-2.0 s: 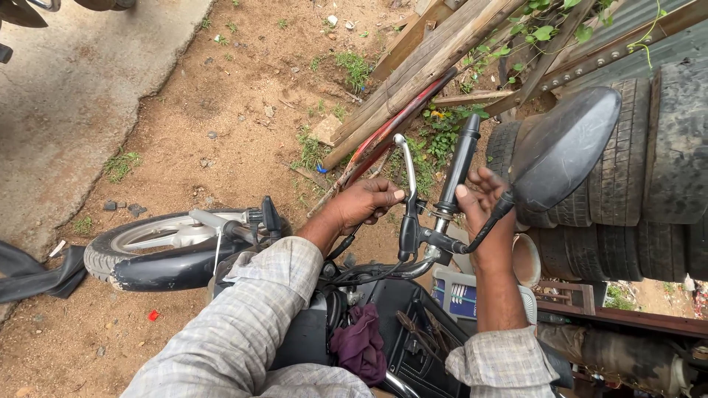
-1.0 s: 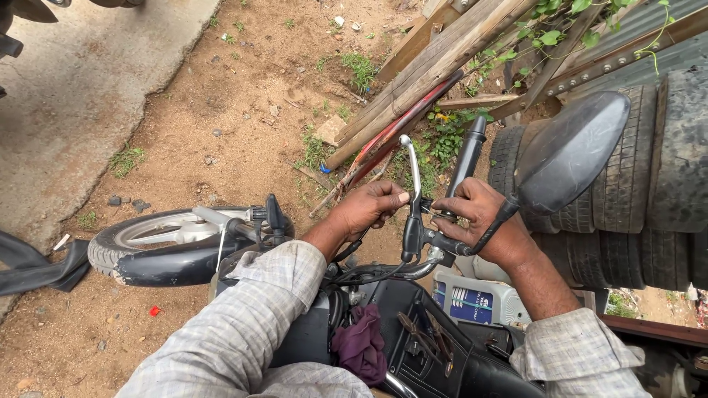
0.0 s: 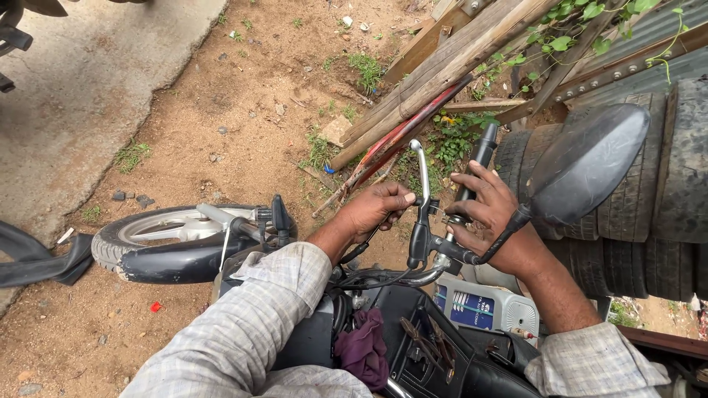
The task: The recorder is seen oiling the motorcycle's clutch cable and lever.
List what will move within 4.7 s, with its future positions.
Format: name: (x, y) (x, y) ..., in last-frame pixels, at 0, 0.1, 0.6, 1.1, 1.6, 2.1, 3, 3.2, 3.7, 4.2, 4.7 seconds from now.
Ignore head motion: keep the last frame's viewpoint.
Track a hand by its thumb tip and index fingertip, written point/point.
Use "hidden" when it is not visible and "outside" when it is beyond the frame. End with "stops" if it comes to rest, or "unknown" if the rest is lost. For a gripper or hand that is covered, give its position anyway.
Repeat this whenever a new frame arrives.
left hand: (413, 197)/(408, 205) (414, 199)/(410, 206) (418, 204)/(416, 209) (418, 207)/(418, 212) (418, 208)/(417, 213) (417, 205)/(416, 211) (419, 207)/(417, 213) (418, 207)/(416, 212) (419, 206)/(417, 212) (421, 206)/(419, 212) (424, 217)/(426, 220)
right hand: (448, 232)/(449, 214) (450, 231)/(451, 214) (447, 234)/(453, 216) (450, 237)/(453, 228) (447, 235)/(452, 223) (449, 231)/(455, 212) (452, 233)/(455, 221) (452, 232)/(456, 223) (449, 233)/(455, 221) (451, 233)/(457, 220) (491, 181)/(504, 170)

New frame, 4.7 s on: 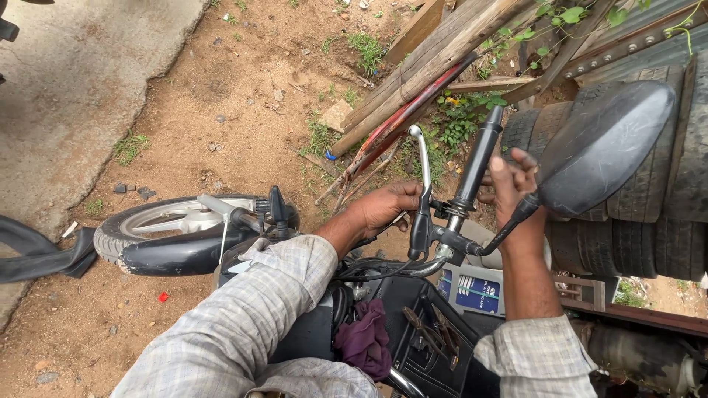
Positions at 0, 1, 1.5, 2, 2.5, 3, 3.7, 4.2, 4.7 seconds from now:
black control cable with metal elbow: (375, 237) (397, 225) (399, 221) (400, 220) (401, 220) (398, 220) stops
left hand: (423, 204)/(426, 207) (436, 202)/(442, 202) (435, 204)/(440, 204) (437, 203)/(442, 200) (438, 203)/(443, 200) (436, 203)/(440, 200) (436, 204)/(447, 197) stops
right hand: (493, 165)/(506, 152) (465, 131)/(467, 123) (466, 129)/(490, 116) (479, 130)/(473, 112) (462, 128)/(477, 115) (479, 126)/(470, 115) (465, 131)/(470, 120) (485, 125)/(472, 118) (479, 132)/(468, 117)

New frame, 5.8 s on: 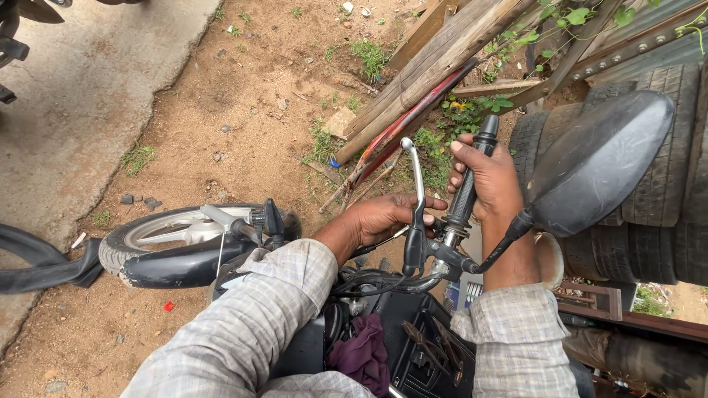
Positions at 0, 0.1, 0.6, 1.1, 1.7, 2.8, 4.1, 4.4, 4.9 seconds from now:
right hand: (456, 144)/(462, 137) (452, 147)/(465, 139) (470, 145)/(461, 135) (468, 151)/(462, 139) (452, 148)/(465, 142) (484, 151)/(468, 134) (465, 146)/(469, 136) (489, 145)/(471, 129) (461, 155)/(461, 137)

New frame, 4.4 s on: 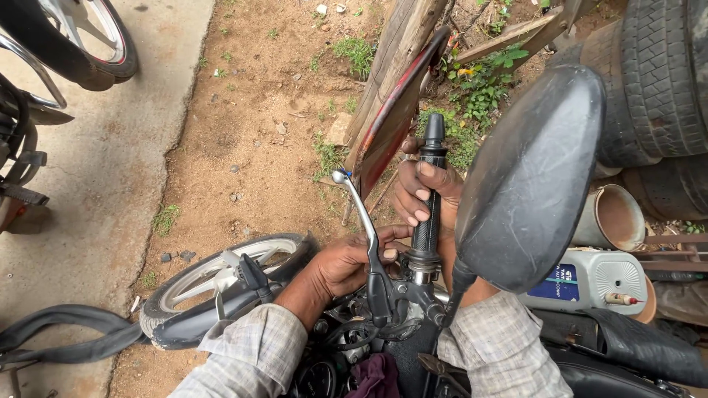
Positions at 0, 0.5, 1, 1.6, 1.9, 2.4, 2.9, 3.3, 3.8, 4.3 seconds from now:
black throttle grip: (428, 192) (424, 202) (430, 204) (422, 204) (419, 208) (415, 213) (424, 209) (433, 205) (426, 205) (428, 203)
left hand: (395, 249)/(415, 234) (393, 258)/(414, 243) (395, 263)/(416, 244) (391, 274)/(410, 252) (361, 274)/(368, 262) (375, 279)/(384, 259) (369, 270)/(374, 253) (395, 262)/(414, 237) (387, 265)/(413, 234) (378, 256)/(396, 224)
right hand: (426, 166)/(407, 148) (404, 180)/(405, 156) (401, 184)/(424, 165) (415, 180)/(393, 156) (440, 160)/(413, 159) (421, 193)/(406, 163) (435, 193)/(424, 159) (415, 177)/(410, 140) (420, 171)/(409, 141) (470, 209)/(462, 191)

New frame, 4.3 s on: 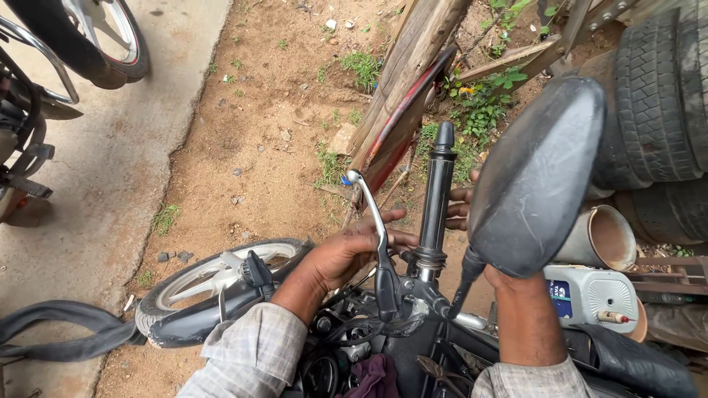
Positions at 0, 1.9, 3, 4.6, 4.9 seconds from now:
right hand: (477, 201)/(470, 184) outside (603, 310)/(606, 303) outside (637, 350)/(631, 327)

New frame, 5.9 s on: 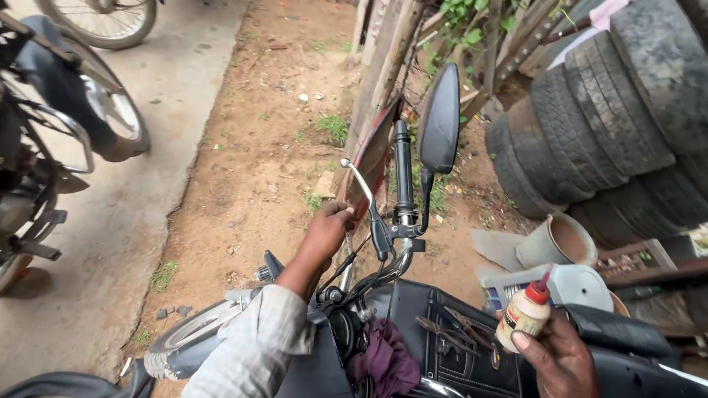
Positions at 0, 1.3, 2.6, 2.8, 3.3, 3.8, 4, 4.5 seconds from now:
small oil bottle with red nozzle: (524, 316) (450, 213) (437, 208) stops
black control cable with metal elbow: (350, 259) (355, 242) (352, 245) stops
left hand: (350, 211)/(356, 213) (383, 224)/(393, 228) stops
right hand: (519, 339)/(520, 300) (457, 241)/(482, 211) (444, 235)/(471, 200) stops

